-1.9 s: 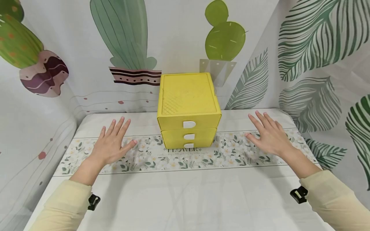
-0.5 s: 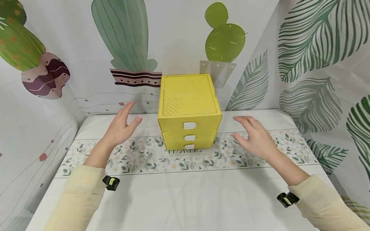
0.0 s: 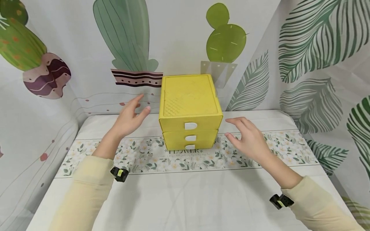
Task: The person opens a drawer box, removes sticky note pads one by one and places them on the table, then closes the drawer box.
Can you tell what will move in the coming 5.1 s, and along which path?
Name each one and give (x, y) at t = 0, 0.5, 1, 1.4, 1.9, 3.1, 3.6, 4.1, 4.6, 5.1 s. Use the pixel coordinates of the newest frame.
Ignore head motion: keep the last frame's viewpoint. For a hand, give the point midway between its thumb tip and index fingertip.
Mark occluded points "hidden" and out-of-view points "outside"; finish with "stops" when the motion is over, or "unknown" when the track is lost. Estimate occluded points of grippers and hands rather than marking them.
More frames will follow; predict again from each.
yellow plastic drawer with white handle: (191, 124) (191, 124) (191, 124) (191, 124) (191, 124) (186, 123) (187, 126) (188, 129) (188, 131) (191, 133)
left hand: (148, 100) (157, 97) (161, 98) (163, 98) stops
right hand: (229, 128) (220, 128) (207, 129) (199, 128) (191, 127) (193, 124) (193, 128) (194, 132) (195, 136) (198, 140)

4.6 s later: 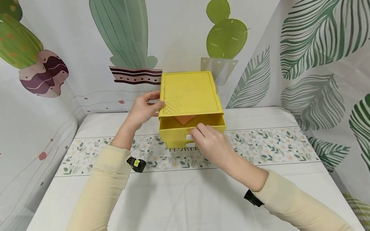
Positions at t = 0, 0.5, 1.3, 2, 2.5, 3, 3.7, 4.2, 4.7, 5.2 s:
yellow plastic drawer with white handle: (188, 130) (191, 131) (193, 136) (194, 140) (194, 143) (194, 145) (195, 147) stops
right hand: (195, 134) (199, 139) (202, 148) (203, 159) (200, 166) (199, 172) (198, 175) (199, 174) (199, 175) (189, 165)

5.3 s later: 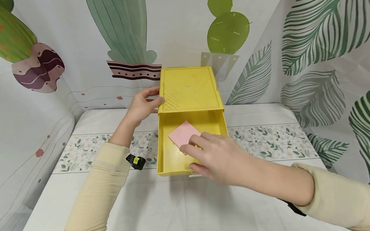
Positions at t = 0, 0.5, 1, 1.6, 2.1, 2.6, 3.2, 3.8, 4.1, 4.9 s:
pink sticky note pad: (184, 135) (184, 135) (184, 135) (184, 135) (184, 135) (184, 135) (176, 140) (176, 140) (178, 142) (189, 140)
right hand: (189, 159) (181, 139) (177, 129) (171, 133) (172, 135) (174, 139) (181, 142) (178, 141) (178, 144) (188, 142)

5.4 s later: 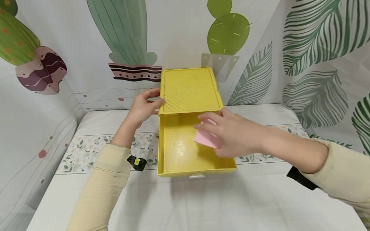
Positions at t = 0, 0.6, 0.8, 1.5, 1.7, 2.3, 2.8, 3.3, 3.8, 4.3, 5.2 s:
pink sticky note pad: (206, 137) (235, 123) (244, 119) (251, 122) (248, 123) (236, 134) (232, 141) hidden hidden hidden hidden
right hand: (206, 138) (232, 125) (242, 122) (249, 123) (246, 125) (236, 133) (227, 138) stops

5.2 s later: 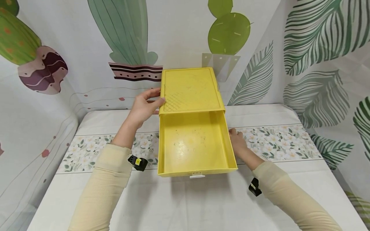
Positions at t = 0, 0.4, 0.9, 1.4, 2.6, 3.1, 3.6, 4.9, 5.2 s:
right hand: (226, 137) (227, 135) (229, 131) (233, 127) (226, 143) (211, 172) (201, 184) (199, 172) (199, 170)

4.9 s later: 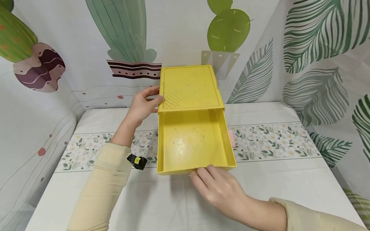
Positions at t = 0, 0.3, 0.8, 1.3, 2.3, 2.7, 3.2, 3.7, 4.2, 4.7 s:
yellow plastic drawer with white handle: (195, 142) (196, 142) (194, 136) (193, 131) (190, 121) (187, 120) stops
right hand: (199, 171) (199, 169) (198, 157) (196, 144) (195, 123) (193, 119) (193, 115) (193, 115) (191, 119) (193, 127)

